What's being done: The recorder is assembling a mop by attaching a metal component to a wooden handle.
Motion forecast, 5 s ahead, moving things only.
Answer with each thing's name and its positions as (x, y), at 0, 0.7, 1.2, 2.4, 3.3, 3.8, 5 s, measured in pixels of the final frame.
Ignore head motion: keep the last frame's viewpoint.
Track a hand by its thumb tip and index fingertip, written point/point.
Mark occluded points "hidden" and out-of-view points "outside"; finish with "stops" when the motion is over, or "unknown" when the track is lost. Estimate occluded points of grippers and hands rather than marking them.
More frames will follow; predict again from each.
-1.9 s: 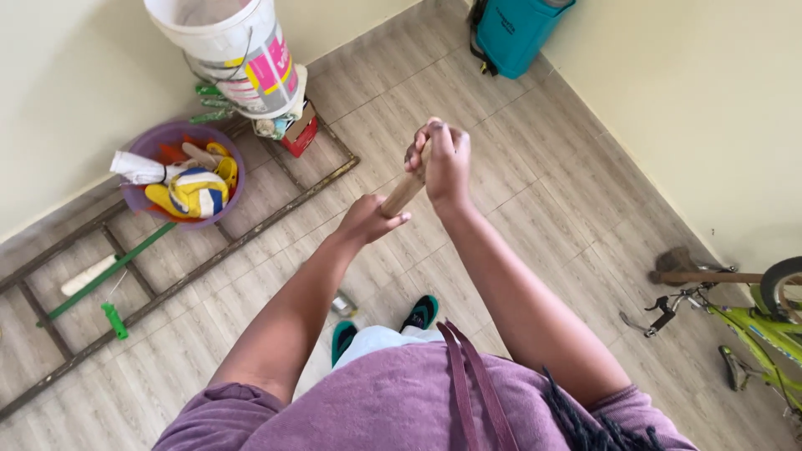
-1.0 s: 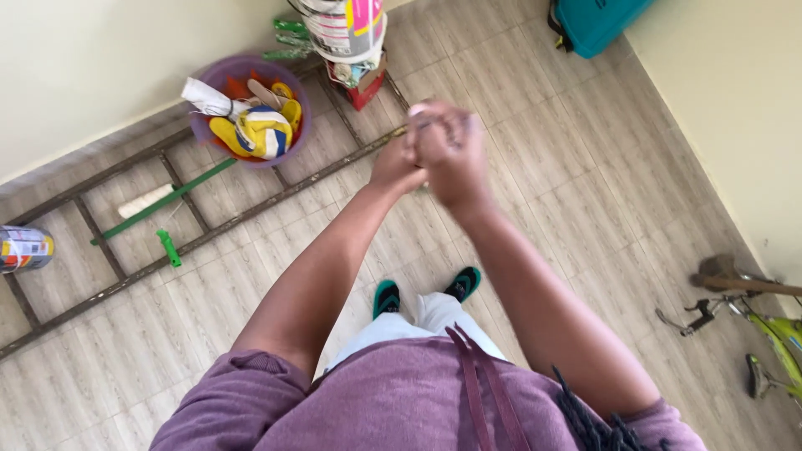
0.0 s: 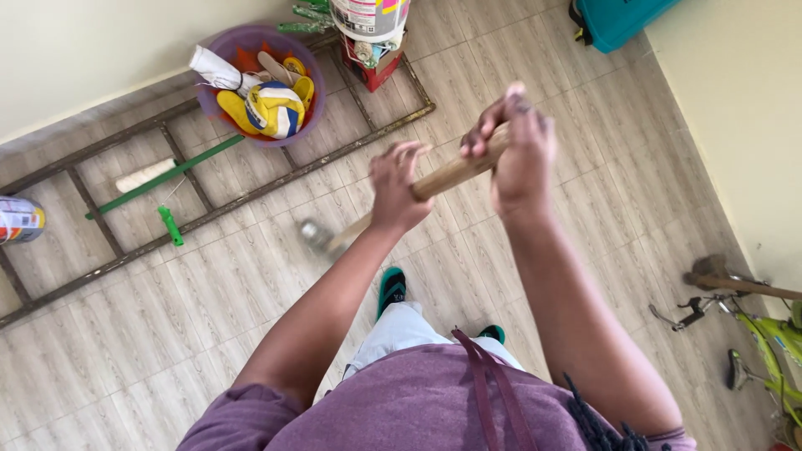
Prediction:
wooden-handled mop: (424, 188) (394, 138) (348, 183) (414, 193) (469, 245) (436, 297) (433, 331)
left hand: (426, 192)/(427, 150) (408, 157)/(399, 162) (357, 201)/(356, 201) (422, 216)/(415, 204) (490, 243)/(495, 220) (442, 300)/(435, 290) (467, 315)/(456, 325)
right hand: (512, 92)/(492, 124) (441, 54)/(434, 61) (393, 117)/(384, 131) (470, 117)/(457, 148) (504, 254)/(492, 253) (513, 270)/(498, 291) (454, 376)/(446, 365)

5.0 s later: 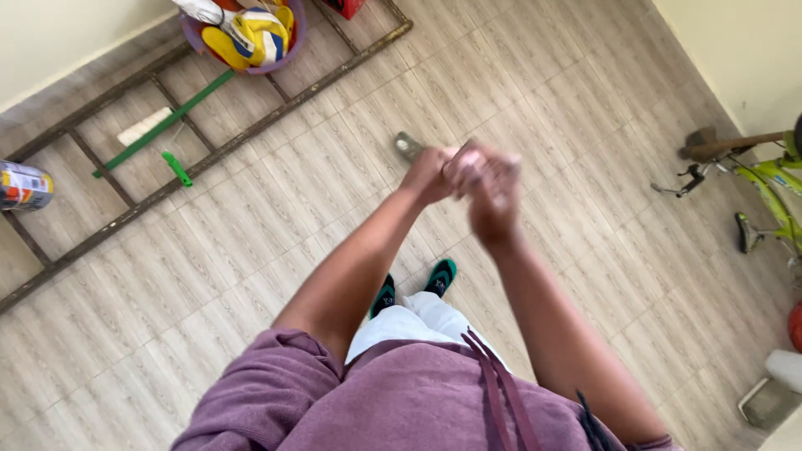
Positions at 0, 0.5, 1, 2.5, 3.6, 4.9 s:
wooden-handled mop: (446, 169) (408, 207) (432, 193) (497, 223) (438, 272) (476, 278)
left hand: (476, 169)/(468, 183) (412, 219)/(410, 208) (448, 202)/(447, 184) (491, 228)/(494, 217) (438, 277)/(435, 267) (479, 281)/(464, 271)
right hand: (470, 163)/(461, 167) (476, 142)/(470, 161) (564, 122)/(514, 155) (646, 162)/(610, 193) (519, 219)/(496, 240) (576, 229)/(546, 255)

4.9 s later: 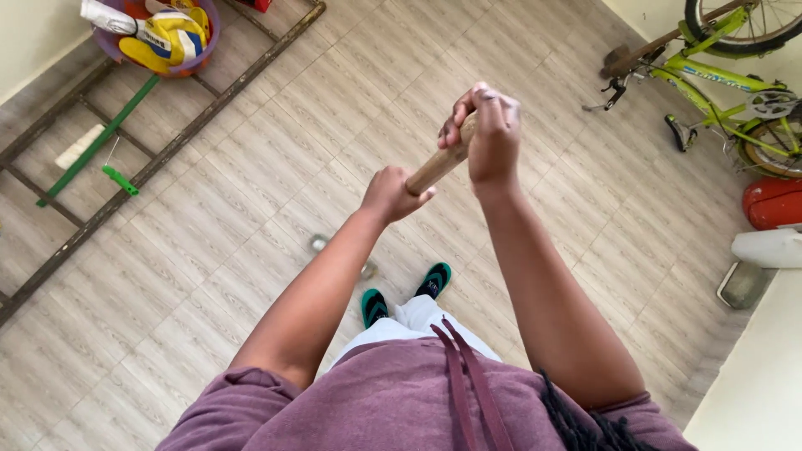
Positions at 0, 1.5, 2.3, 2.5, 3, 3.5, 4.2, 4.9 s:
wooden-handled mop: (421, 179) (743, 26) outside outside outside outside outside outside
left hand: (434, 194)/(420, 190) (701, 50)/(691, 45) outside outside outside outside outside outside
right hand: (485, 85)/(464, 119) outside outside outside outside outside outside outside

